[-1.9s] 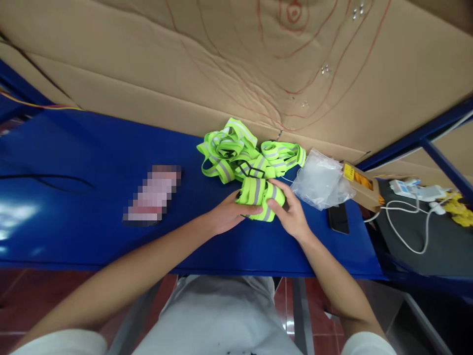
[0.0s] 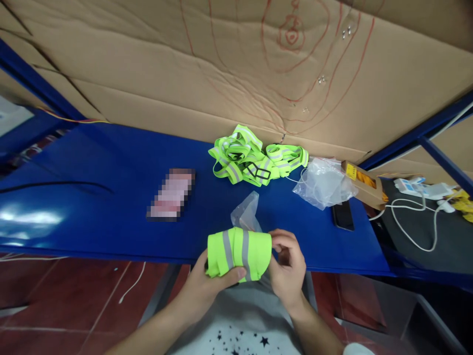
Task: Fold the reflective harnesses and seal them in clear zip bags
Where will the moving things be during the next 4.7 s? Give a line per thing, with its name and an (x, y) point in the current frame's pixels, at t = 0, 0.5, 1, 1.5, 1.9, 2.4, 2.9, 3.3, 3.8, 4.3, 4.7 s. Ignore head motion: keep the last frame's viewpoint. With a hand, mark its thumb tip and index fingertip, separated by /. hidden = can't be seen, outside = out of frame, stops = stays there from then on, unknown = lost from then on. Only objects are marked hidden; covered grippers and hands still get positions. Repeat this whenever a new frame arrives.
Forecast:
folded neon reflective harness: (239, 254) (230, 240) (231, 229) (239, 227) (249, 229) (255, 244) (257, 243) (263, 244) (280, 231) (273, 239) (271, 243)
clear zip bag: (249, 219) (252, 210) (253, 207) (263, 210) (275, 220) (267, 214) (267, 211) (268, 212) (261, 232) (250, 232) (254, 240)
left hand: (243, 267)/(236, 247) (241, 247)/(232, 228) (240, 230)/(231, 217) (247, 234)/(234, 220) (250, 239)/(245, 213) (245, 249)/(260, 240) (249, 246)/(262, 242) (245, 239)/(265, 236) (271, 251)/(277, 221) (273, 254)/(274, 231) (279, 259)/(276, 237)
right hand: (268, 248)/(269, 246) (263, 243)/(265, 237) (259, 243)/(259, 245) (254, 244)/(257, 242) (255, 247)/(251, 245) (271, 240)/(270, 230) (267, 242)/(256, 238) (254, 262)/(260, 229) (294, 230)/(291, 215) (278, 237)/(275, 229) (279, 234)/(277, 231)

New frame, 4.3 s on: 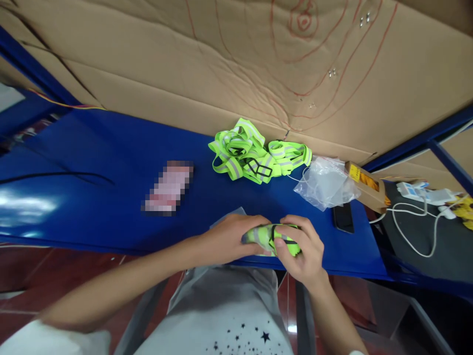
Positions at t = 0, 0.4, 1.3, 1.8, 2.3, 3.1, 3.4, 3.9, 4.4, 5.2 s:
folded neon reflective harness: (272, 240) (270, 243) (272, 227) (263, 237) (254, 218) (251, 218) (253, 217) (256, 221) (257, 228) (258, 238)
clear zip bag: (248, 232) (252, 240) (266, 228) (263, 233) (255, 215) (252, 212) (255, 212) (257, 215) (258, 222) (258, 232)
left hand: (271, 256)/(273, 231) (277, 260)/(274, 237) (292, 214)/(285, 211) (290, 219)/(289, 204) (261, 187)/(262, 189) (253, 172)/(262, 184) (252, 172)/(262, 179) (257, 181)/(265, 184) (266, 197)/(271, 192) (269, 208)/(271, 207)
right hand: (277, 238)/(275, 229) (278, 235)/(276, 232) (288, 229)/(288, 207) (291, 228)/(285, 205) (275, 191)/(271, 182) (278, 184)/(279, 190) (280, 184)/(275, 186) (277, 187)/(279, 190) (272, 193)/(273, 195) (266, 201)/(269, 203)

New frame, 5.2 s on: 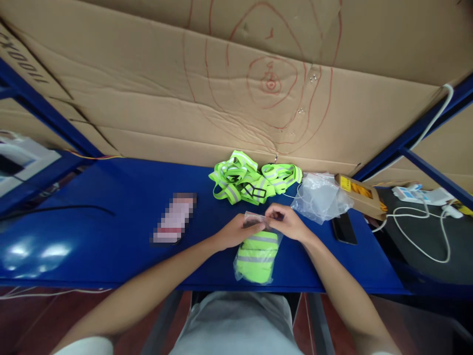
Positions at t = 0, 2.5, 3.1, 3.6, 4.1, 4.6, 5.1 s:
folded neon reflective harness: (257, 256) (155, 171) stops
clear zip bag: (257, 250) (153, 171) stops
neon reflective harness with black buckle: (282, 177) (282, 177) (283, 176) (251, 256) (257, 274) (256, 265) (254, 272)
left hand: (266, 226)/(270, 226) (188, 170)/(182, 160) (258, 224)/(267, 212) (261, 225)/(271, 235) (271, 264)/(284, 243) (254, 217)/(252, 204) (256, 221)/(255, 211)
right hand: (263, 220)/(267, 222) (295, 179)/(306, 167) (294, 172)/(290, 167) (244, 348)/(218, 310) (270, 216)/(271, 207) (272, 211)/(271, 205) (274, 219)/(268, 213)

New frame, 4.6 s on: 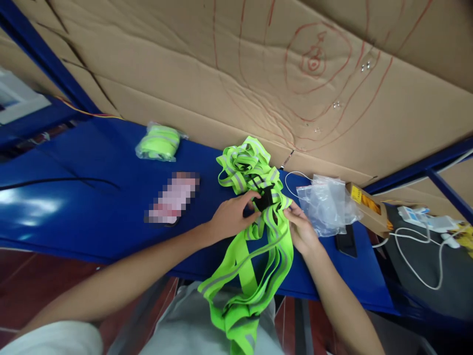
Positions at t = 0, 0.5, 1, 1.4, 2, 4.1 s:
neon reflective harness with black buckle: (255, 264) (253, 271) (248, 277) (251, 280) (252, 272) (246, 232)
left hand: (259, 212)/(259, 198) (262, 218)/(262, 206) (257, 225)/(262, 217) (254, 230)/(260, 222) (251, 212)/(260, 205) (93, 183)/(81, 179)
right hand: (282, 210)/(281, 203) (283, 220)/(276, 212) (266, 226)/(270, 201) (258, 235)/(260, 208) (278, 220)/(274, 202) (409, 282)/(398, 272)

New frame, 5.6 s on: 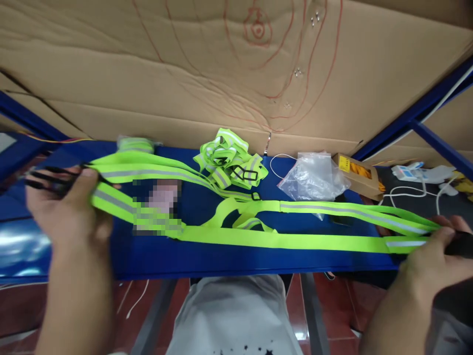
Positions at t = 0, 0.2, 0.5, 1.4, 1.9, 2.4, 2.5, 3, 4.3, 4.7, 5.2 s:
neon reflective harness with black buckle: (244, 219) (248, 218) (254, 215) (252, 218) (257, 214) (263, 235) (258, 226) (252, 216) (262, 206) (248, 211) (248, 212)
left hand: (96, 178)/(58, 178) (170, 177)/(165, 169) (243, 198)/(260, 181) (246, 202)/(260, 181) (253, 205)/(249, 162) unknown
right hand: (436, 230)/(443, 216) (371, 207)/(375, 185) (272, 198)/(258, 177) (262, 205)/(252, 185) (262, 213)/(263, 185) (289, 249)/(277, 153) (276, 225)/(276, 148) (250, 180)/(251, 179) (270, 161)/(272, 142) (271, 174)/(245, 174) (250, 184)/(245, 163)

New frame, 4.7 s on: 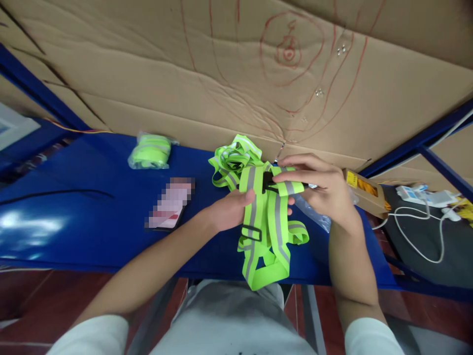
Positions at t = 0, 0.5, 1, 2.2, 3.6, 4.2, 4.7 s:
neon reflective harness with black buckle: (270, 219) (262, 219) (256, 209) (259, 212) (261, 200) (270, 225) (270, 216)
left hand: (252, 191)/(286, 192) (271, 202)/(269, 187) (238, 171)/(267, 180) (266, 204)/(272, 197) (264, 199)/(261, 169) (279, 226)/(271, 188) (277, 212)/(276, 198)
right hand: (291, 185)/(271, 184) (268, 192)/(263, 172) (274, 182)/(256, 174) (274, 188)/(261, 185) (271, 205)/(264, 183) (277, 189)/(274, 188) (268, 200)/(282, 186)

